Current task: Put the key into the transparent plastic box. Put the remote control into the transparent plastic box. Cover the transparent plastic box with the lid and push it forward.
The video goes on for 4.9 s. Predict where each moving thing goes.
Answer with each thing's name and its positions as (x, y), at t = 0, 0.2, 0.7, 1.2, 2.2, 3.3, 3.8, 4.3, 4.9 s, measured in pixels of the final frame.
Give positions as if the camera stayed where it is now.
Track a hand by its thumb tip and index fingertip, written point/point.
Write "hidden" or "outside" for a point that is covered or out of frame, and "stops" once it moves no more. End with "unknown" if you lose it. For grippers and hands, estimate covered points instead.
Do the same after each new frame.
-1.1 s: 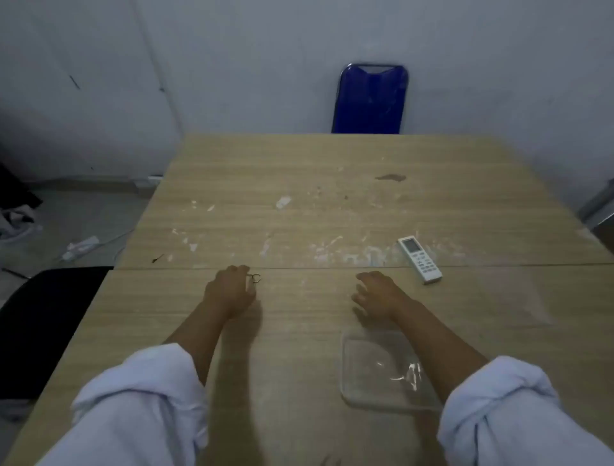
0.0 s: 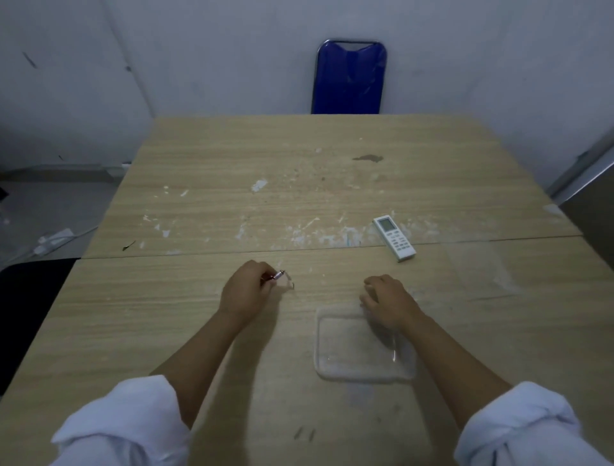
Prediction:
red keychain with metal ring: (278, 276) (310, 290) (347, 321) (349, 323) (341, 324) stops
white remote control: (394, 237) (394, 237) (394, 237) (394, 237) (393, 237) (366, 355) stops
transparent plastic lid: (482, 269) (482, 269) (482, 269) (482, 269) (482, 269) (482, 269) (482, 269) (482, 269) (471, 262)
left hand: (273, 280)/(274, 274) (308, 294)/(310, 288) (345, 316)/(346, 311) (342, 339)/(334, 333) (315, 295)/(313, 293) (321, 345)/(325, 347) (327, 322)/(317, 309) (332, 304)/(325, 302) (319, 305)/(317, 306)
right hand: (363, 295)/(366, 285) (383, 308)/(388, 303) (413, 325)/(413, 335) (408, 318)/(415, 332) (396, 252)/(400, 237) (393, 358)/(375, 342) (417, 321)/(413, 313) (479, 282)/(503, 276) (503, 270)/(499, 261)

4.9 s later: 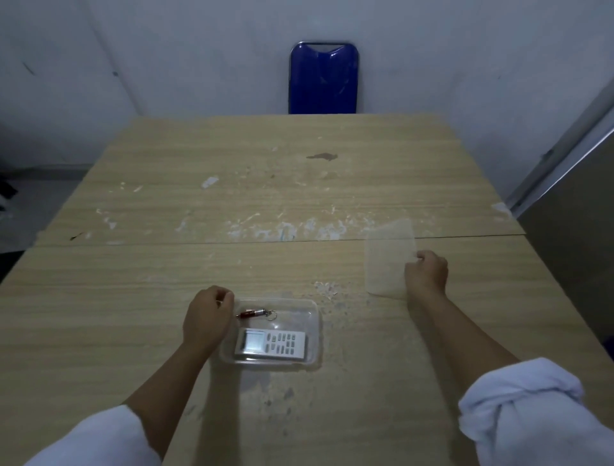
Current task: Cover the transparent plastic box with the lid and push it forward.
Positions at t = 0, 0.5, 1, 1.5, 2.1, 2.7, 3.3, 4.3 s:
red keychain with metal ring: (254, 313) (254, 313) (254, 313) (254, 313) (254, 313) (254, 313) (263, 306) (427, 248)
transparent plastic box: (272, 333) (272, 333) (272, 333) (272, 333) (272, 333) (272, 333) (279, 330) (454, 260)
white remote control: (272, 344) (272, 344) (272, 344) (272, 344) (272, 344) (272, 344) (279, 338) (456, 269)
transparent plastic lid: (391, 258) (265, 296) (272, 326) (271, 327) (270, 327) (270, 328) (280, 324) (453, 255)
left hand: (227, 293)/(229, 295) (220, 266)/(228, 281) (224, 328)/(225, 313) (219, 335)/(223, 325) (247, 316)/(243, 290) (233, 314)/(231, 296) (234, 308)/(236, 315) (416, 265)/(418, 255)
right hand: (416, 265)/(417, 257) (301, 292)/(292, 287) (304, 326)/(312, 306) (310, 332)/(316, 309) (288, 316)/(305, 290) (312, 312)/(320, 298) (328, 306)/(326, 316) (496, 252)/(490, 252)

